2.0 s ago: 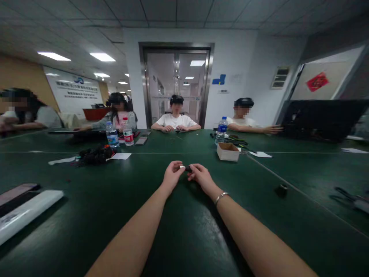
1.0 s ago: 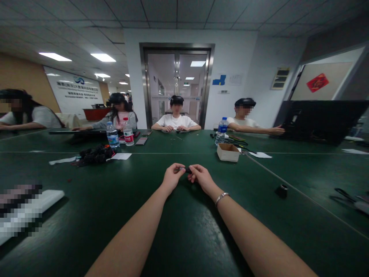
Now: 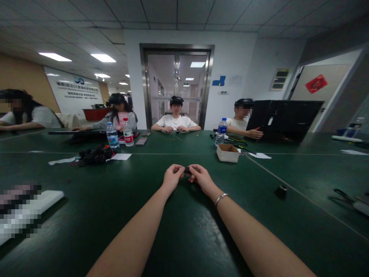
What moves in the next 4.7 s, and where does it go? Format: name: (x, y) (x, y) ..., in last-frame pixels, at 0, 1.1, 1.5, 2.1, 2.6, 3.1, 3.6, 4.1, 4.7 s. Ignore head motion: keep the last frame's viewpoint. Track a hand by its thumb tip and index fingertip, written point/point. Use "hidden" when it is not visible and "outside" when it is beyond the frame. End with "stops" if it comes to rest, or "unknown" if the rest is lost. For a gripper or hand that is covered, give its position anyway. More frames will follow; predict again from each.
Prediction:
left hand: (185, 168)/(184, 168) (182, 165)/(180, 174) (180, 164)/(179, 175) (182, 165)/(181, 169) (186, 171)/(183, 164) (183, 165)/(182, 169) (184, 167)/(182, 172) (180, 162)/(184, 165) (126, 172)/(124, 178)
right hand: (189, 167)/(189, 168) (187, 173)/(189, 167) (187, 174)/(188, 168) (189, 167)/(190, 168) (189, 166)/(190, 168) (189, 167)/(189, 168) (189, 167)/(189, 169) (184, 172)/(186, 169) (218, 169)/(215, 166)

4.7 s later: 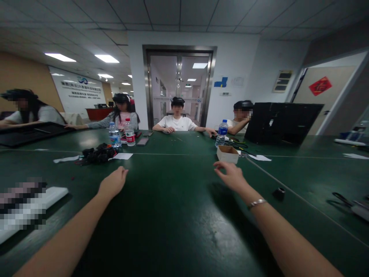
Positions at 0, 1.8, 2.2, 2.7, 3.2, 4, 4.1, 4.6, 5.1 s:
small black plastic housing: (279, 194) hidden hidden hidden hidden (242, 182) (231, 183) (182, 178) (181, 176)
small silver metal insert: hidden hidden hidden (270, 178) (271, 179) (224, 175) (218, 174) (191, 172) (194, 169)
right hand: (216, 170)/(214, 167) (266, 181)/(270, 182) (266, 180)/(271, 182) (265, 180)/(270, 182) (266, 180)/(270, 182) (242, 179)/(244, 179) (231, 178)/(233, 178) (191, 167)/(193, 171) (194, 167)/(192, 169)

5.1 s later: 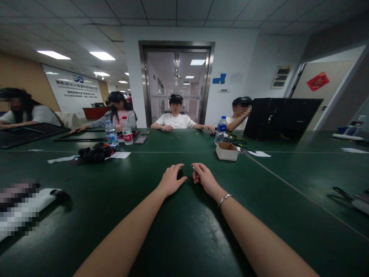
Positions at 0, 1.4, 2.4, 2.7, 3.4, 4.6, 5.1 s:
small black plastic housing: (180, 174) (190, 175) (188, 176) stops
small silver metal insert: (193, 167) (180, 173) (180, 173) (180, 172) (181, 173) hidden hidden
left hand: (187, 178)/(184, 165) (183, 175)/(184, 174) (183, 172)/(181, 175) (183, 173)/(182, 172) (184, 176)/(183, 172) (183, 174)/(182, 174) (182, 169)/(179, 178)
right hand: (193, 165)/(191, 167) (188, 179)/(184, 174) (187, 179)/(183, 173) (185, 178)/(183, 172) (186, 173)/(184, 173) (185, 174)/(183, 175) (186, 179)/(183, 172)

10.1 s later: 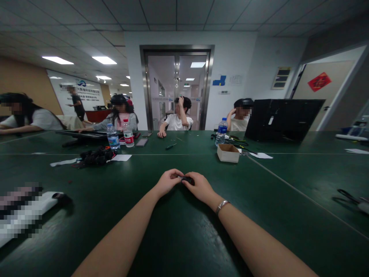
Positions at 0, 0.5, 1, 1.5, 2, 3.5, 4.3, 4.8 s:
left hand: (182, 180)/(183, 177) (184, 176)/(182, 181) (184, 179)/(184, 177) (183, 178)/(184, 177) (183, 179)/(185, 177) (184, 176)/(182, 184) (171, 175)/(171, 179) (75, 194)/(73, 191)

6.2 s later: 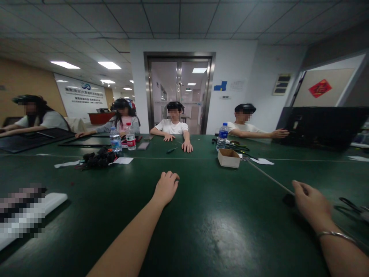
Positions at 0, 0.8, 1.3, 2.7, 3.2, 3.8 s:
small black plastic housing: hidden hidden (178, 183) (188, 183) (189, 179) (189, 177)
left hand: (178, 181)/(179, 180) (178, 182)/(178, 181) (186, 185)/(179, 172) (185, 176)/(181, 173) (186, 175)/(181, 174) (186, 176)/(184, 176)
right hand: (294, 183)/(292, 184) (284, 189)/(281, 192) (236, 178)/(237, 175) (186, 186)/(185, 184) (187, 183)/(185, 177) (189, 180)/(189, 173)

